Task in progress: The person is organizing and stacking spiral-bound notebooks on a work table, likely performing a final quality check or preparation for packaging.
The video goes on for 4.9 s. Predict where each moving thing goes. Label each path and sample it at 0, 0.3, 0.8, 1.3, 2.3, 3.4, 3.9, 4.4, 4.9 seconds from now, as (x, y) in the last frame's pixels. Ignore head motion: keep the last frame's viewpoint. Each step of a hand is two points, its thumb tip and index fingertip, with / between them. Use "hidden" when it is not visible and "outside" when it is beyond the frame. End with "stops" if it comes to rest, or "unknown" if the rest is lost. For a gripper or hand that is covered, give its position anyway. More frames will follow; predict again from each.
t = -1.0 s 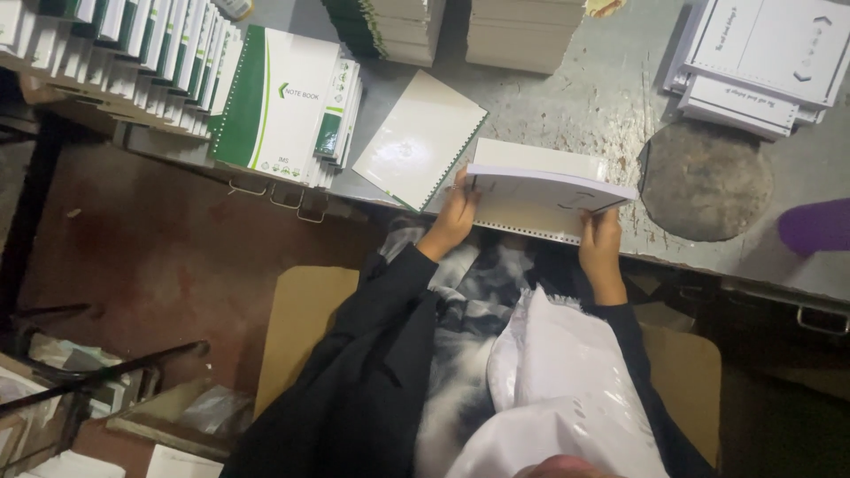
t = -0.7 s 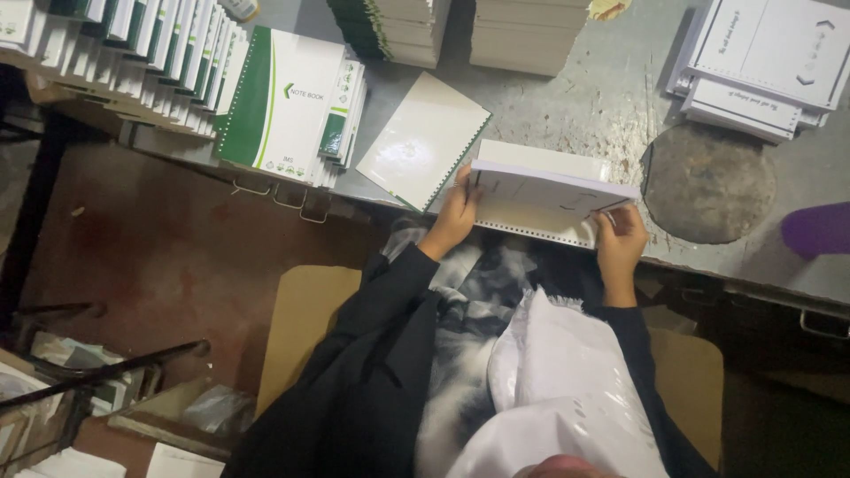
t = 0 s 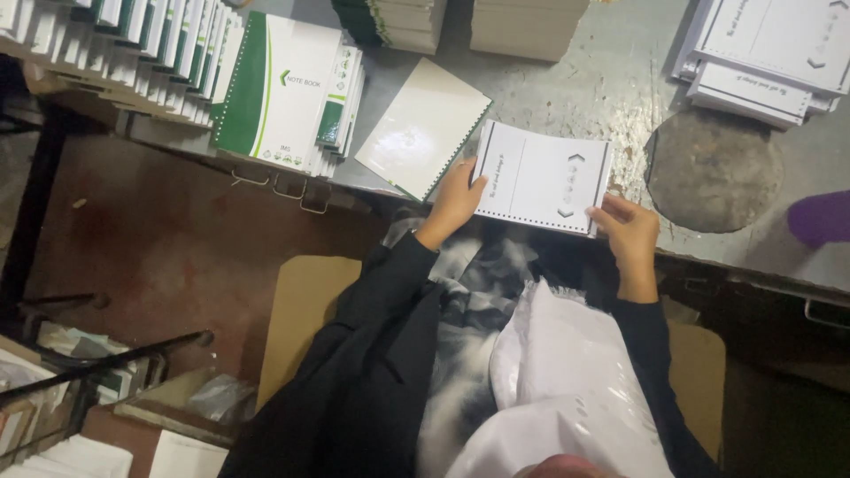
left hand: (491, 174)/(482, 157) (479, 166)/(479, 154) (480, 169)/(478, 156) (479, 168)/(478, 158) (478, 165)/(478, 157) (483, 220)/(470, 177) (477, 218)/(471, 179) stops
right hand: (588, 209)/(607, 193) (590, 206)/(609, 194) (596, 202)/(609, 195) (608, 197)/(612, 199) (613, 201)/(609, 198) (588, 238)/(606, 209) (586, 238)/(601, 216) (584, 237)/(599, 211) (587, 235)/(593, 219)

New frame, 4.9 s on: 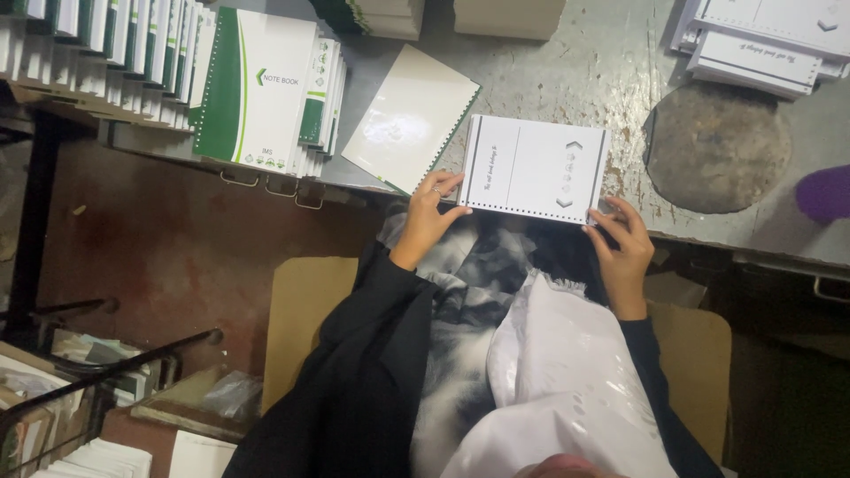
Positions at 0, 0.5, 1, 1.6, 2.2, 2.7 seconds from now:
green and white notebook cover: (412, 118) (412, 118) (412, 118) (412, 118) (401, 123) (453, 135)
left hand: (469, 210)/(462, 174) (468, 211)/(460, 183) (463, 210)/(460, 185) (463, 210)/(460, 186) (399, 194)/(397, 160) (393, 195)/(391, 176)
right hand: (585, 225)/(590, 209) (586, 225)/(601, 201) (586, 227)/(599, 201) (585, 227)/(600, 202) (632, 222)/(639, 203) (468, 268)/(471, 225)

